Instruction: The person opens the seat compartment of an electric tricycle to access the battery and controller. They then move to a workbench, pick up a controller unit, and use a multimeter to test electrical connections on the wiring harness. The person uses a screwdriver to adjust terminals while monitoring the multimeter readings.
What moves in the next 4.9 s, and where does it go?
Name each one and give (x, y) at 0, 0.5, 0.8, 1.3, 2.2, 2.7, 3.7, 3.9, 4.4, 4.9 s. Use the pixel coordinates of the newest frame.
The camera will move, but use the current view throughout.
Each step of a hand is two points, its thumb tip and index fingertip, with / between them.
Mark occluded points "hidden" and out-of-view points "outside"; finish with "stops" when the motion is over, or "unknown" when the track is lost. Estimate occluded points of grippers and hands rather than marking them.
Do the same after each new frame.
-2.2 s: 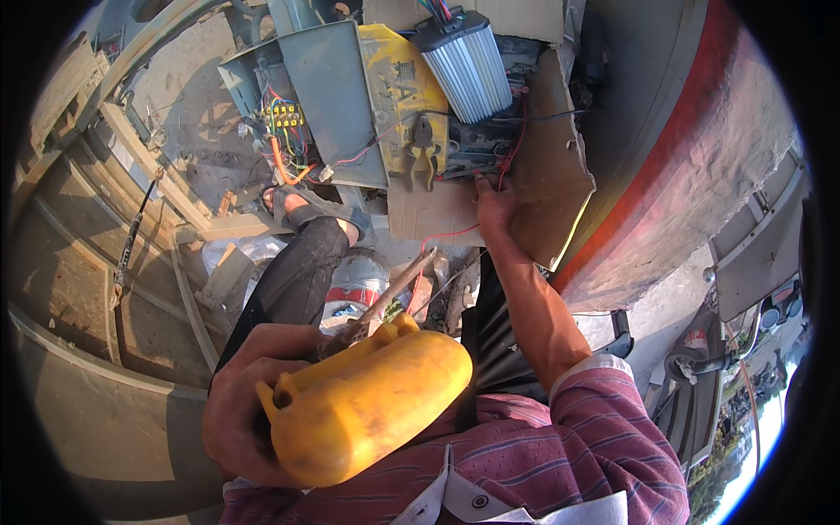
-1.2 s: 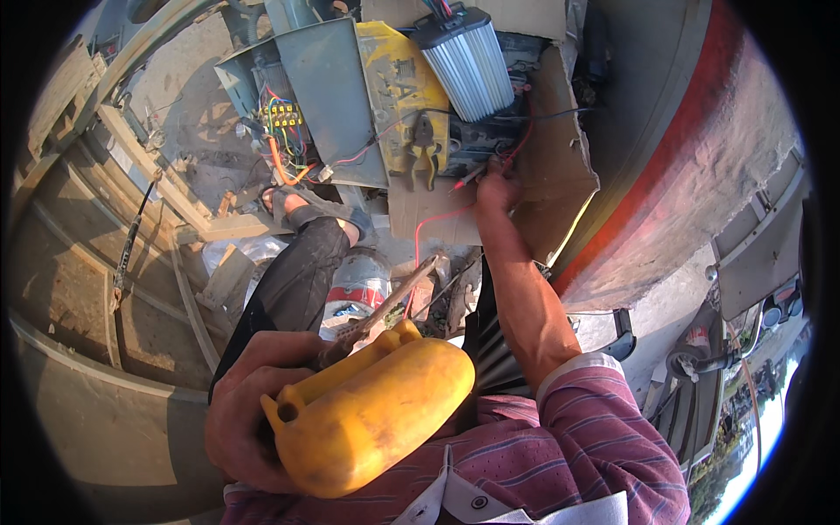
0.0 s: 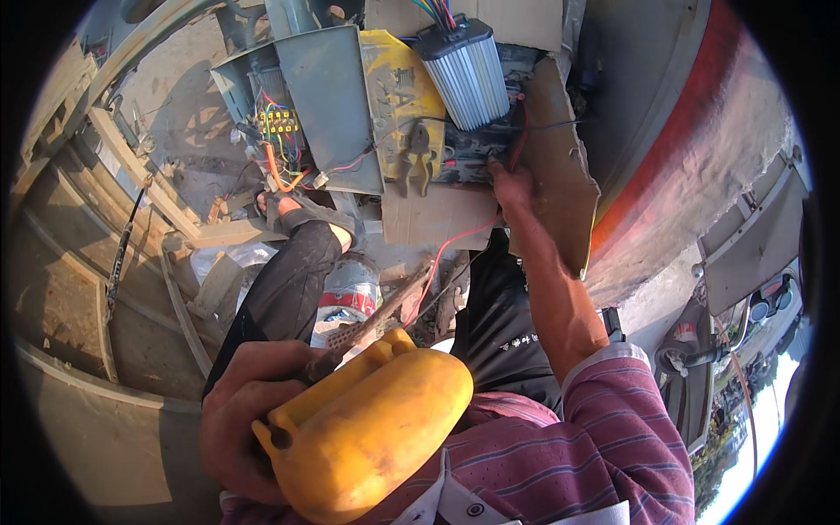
yellow digital multimeter: (367, 428) (364, 426) (365, 433) (363, 433) (412, 445) (383, 438) (415, 449) (413, 449) (418, 438) (422, 434)
long screwdriver with green handle: (357, 339) (354, 335) (347, 351) (335, 342) (379, 366) (352, 355) (384, 370) (380, 372) (385, 366) (387, 358)
left hand: (345, 415)/(296, 382) (347, 418)/(302, 384) (344, 425)/(299, 389) (330, 435)/(282, 384) (376, 463)/(324, 406) (357, 456)/(298, 397) (370, 447)/(326, 414) (373, 440)/(325, 410) (378, 445)/(329, 407) (395, 453)/(333, 397)
right hand: (490, 158)/(493, 168) (502, 158)/(506, 174) (497, 181)/(509, 178) (504, 168)/(512, 173) (490, 167)/(493, 159) (506, 172)/(509, 159) (507, 166)/(510, 160) (506, 166)/(508, 160) (494, 151)/(502, 153) (500, 159)/(504, 158)

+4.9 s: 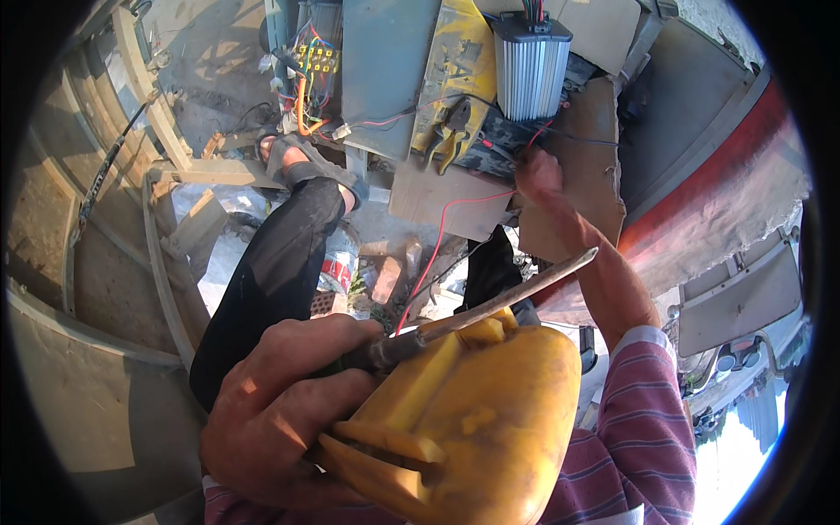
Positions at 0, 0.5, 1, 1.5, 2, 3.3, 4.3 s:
yellow digital multimeter: (462, 423) (446, 418) (446, 407) (442, 403) (442, 404) (476, 374) (449, 397)
long screwdriver with green handle: (430, 332) (417, 330) (417, 314) (414, 314) (412, 313) (469, 318) (437, 318)
red and black test probes with leads: (503, 152) (500, 153) (500, 155) (499, 154) (499, 154) (489, 158) (525, 169)
left hand: (418, 444)/(363, 372) (395, 413)/(344, 375) (411, 434)/(345, 364) (407, 430)/(350, 359) (401, 427)/(343, 363) (406, 442)/(408, 368) (388, 446)/(376, 374)
right hand: (521, 158)/(523, 159) (517, 162)/(522, 162) (520, 170)/(510, 181) (512, 175)/(507, 181) (510, 172)/(508, 177) (509, 167)/(505, 165) (530, 172)/(531, 159)

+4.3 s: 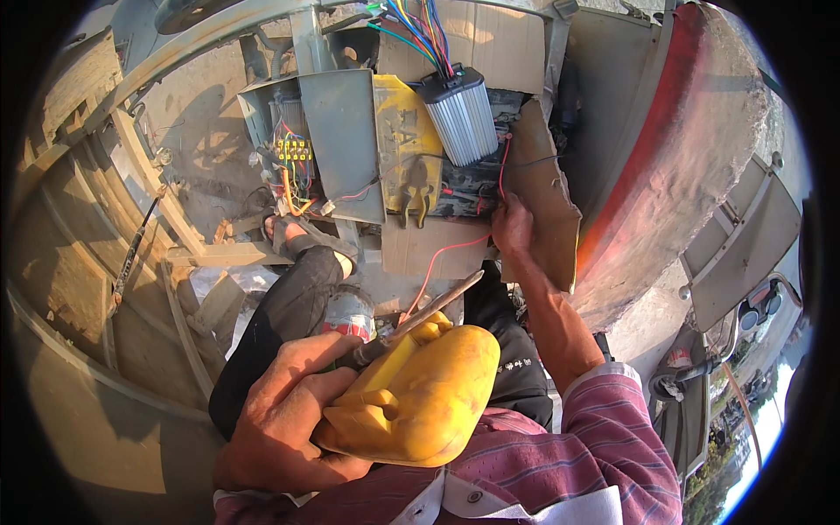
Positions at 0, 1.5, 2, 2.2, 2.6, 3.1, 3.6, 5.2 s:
yellow digital multimeter: (417, 394) (407, 382) (409, 380) (413, 383) (433, 378) (438, 382) (428, 389) (395, 334)
long screwdriver with green handle: (396, 333) (382, 321) (382, 318) (385, 321) (422, 316) (429, 318) (398, 330) (432, 203)
red and black test probes with leads: (496, 203) (501, 219) (488, 219) (491, 220) (497, 217) (496, 219) (485, 218) (459, 314)
left hand: (378, 441)/(353, 376) (382, 432)/(348, 367) (375, 426)/(344, 367) (377, 430)/(350, 366) (383, 429)/(367, 359) (383, 434)/(369, 364) (384, 441)/(358, 366) (417, 429)/(400, 311)
right hand: (500, 205)/(499, 192) (518, 244)/(526, 236) (495, 254)/(491, 261) (490, 233)/(491, 236) (492, 231)/(497, 235) (485, 231)/(494, 229) (477, 221)/(486, 222) (484, 341)/(427, 321)

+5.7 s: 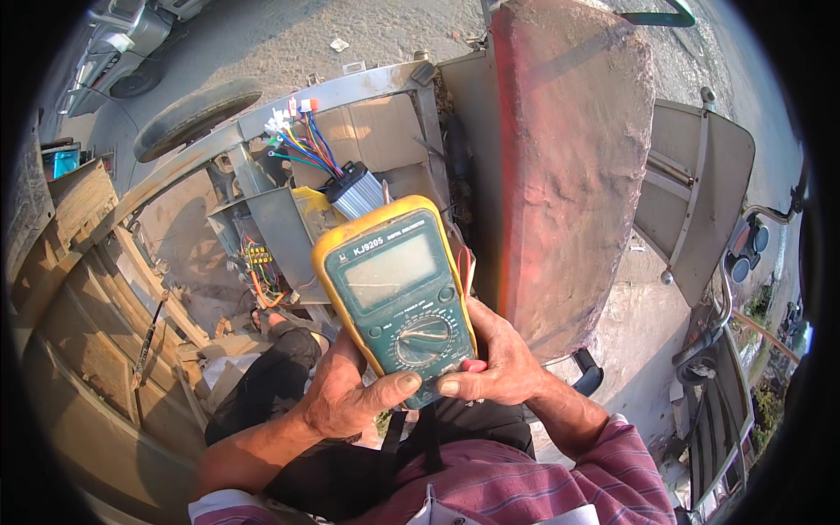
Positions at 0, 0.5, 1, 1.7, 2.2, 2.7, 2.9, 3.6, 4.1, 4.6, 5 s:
yellow digital multimeter: (400, 302) (433, 139) (454, 95) (464, 137) stops
long screwdriver with green handle: (386, 193) hidden hidden (446, 147) stops
red and black test probes with leads: (467, 278) (510, 180) (493, 165) (474, 209) (474, 209) (474, 209) (474, 209) (474, 209) hidden hidden hidden
black throttle grip with cable: hidden hidden hidden (433, 200) hidden hidden hidden hidden hidden (403, 198) (379, 232)
left hand: (415, 377)/(418, 315) (446, 158)/(440, 132) (480, 134)/(446, 121) (363, 289)/(365, 269) (322, 300)/(325, 289) (265, 291)/(265, 288) (264, 296)/(260, 293) (271, 302)/(272, 298) (274, 301)/(270, 301) (284, 308)/(281, 311) (295, 313)/(293, 313)
right hand: (435, 385)/(429, 297) (507, 220)/(517, 179) (450, 197)/(474, 167) (397, 316)/(403, 298) (373, 296)/(379, 287) (368, 281)/(374, 270) (374, 301)/(378, 287) (435, 247)/(424, 221) (460, 227)/(453, 221) (469, 248)/(460, 239) (443, 292)/(436, 277)

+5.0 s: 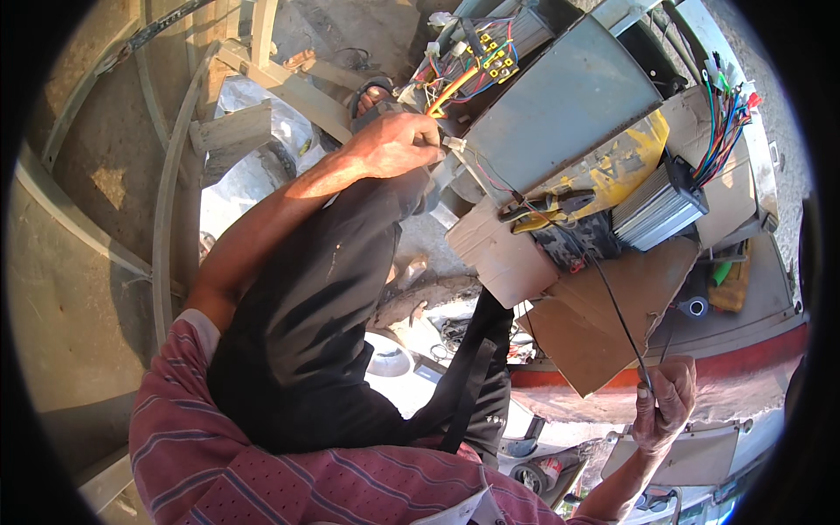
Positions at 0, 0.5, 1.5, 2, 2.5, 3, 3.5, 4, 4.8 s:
black throttle grip with cable: (690, 308) (653, 344) (478, 370) (529, 418) (544, 394) (558, 371) (557, 369) (558, 359) (555, 351)
left hand: (438, 155)/(429, 148) (462, 271)/(488, 236) (458, 372)/(497, 355) (493, 436)/(555, 427) (523, 426)/(556, 374) (539, 401)/(546, 345) (540, 404)/(538, 347) (543, 393)/(542, 340) (549, 394)/(544, 335)
right hand: (635, 387)/(644, 369) (633, 413)/(605, 393) (691, 399)/(621, 371) (570, 392)/(531, 353) (518, 388)/(501, 356) (521, 397)/(510, 363) (517, 401)/(512, 366) (520, 404)/(501, 378) (541, 403)/(502, 365)

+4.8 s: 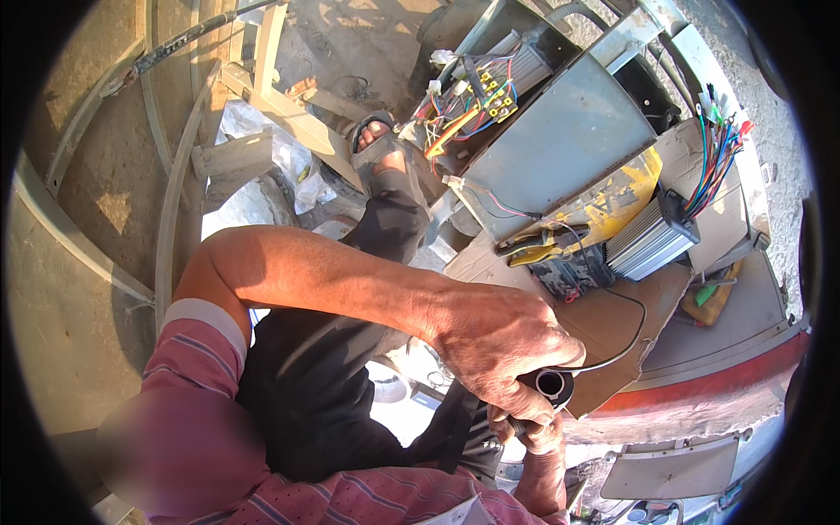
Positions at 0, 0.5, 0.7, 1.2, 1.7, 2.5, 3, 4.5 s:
black throttle grip with cable: (550, 385) (550, 367) (550, 374) (551, 359) (550, 357) stops
left hand: (545, 424)/(540, 369) (540, 398)/(538, 353) (541, 406)/(537, 364) (547, 393)/(529, 348) stops
right hand: (538, 430)/(500, 395) (520, 413)/(506, 384) (545, 422)/(501, 400) (532, 411)/(508, 390) (529, 408)/(509, 385) (533, 407)/(507, 383) (526, 403)/(508, 388) (547, 403)/(501, 392)

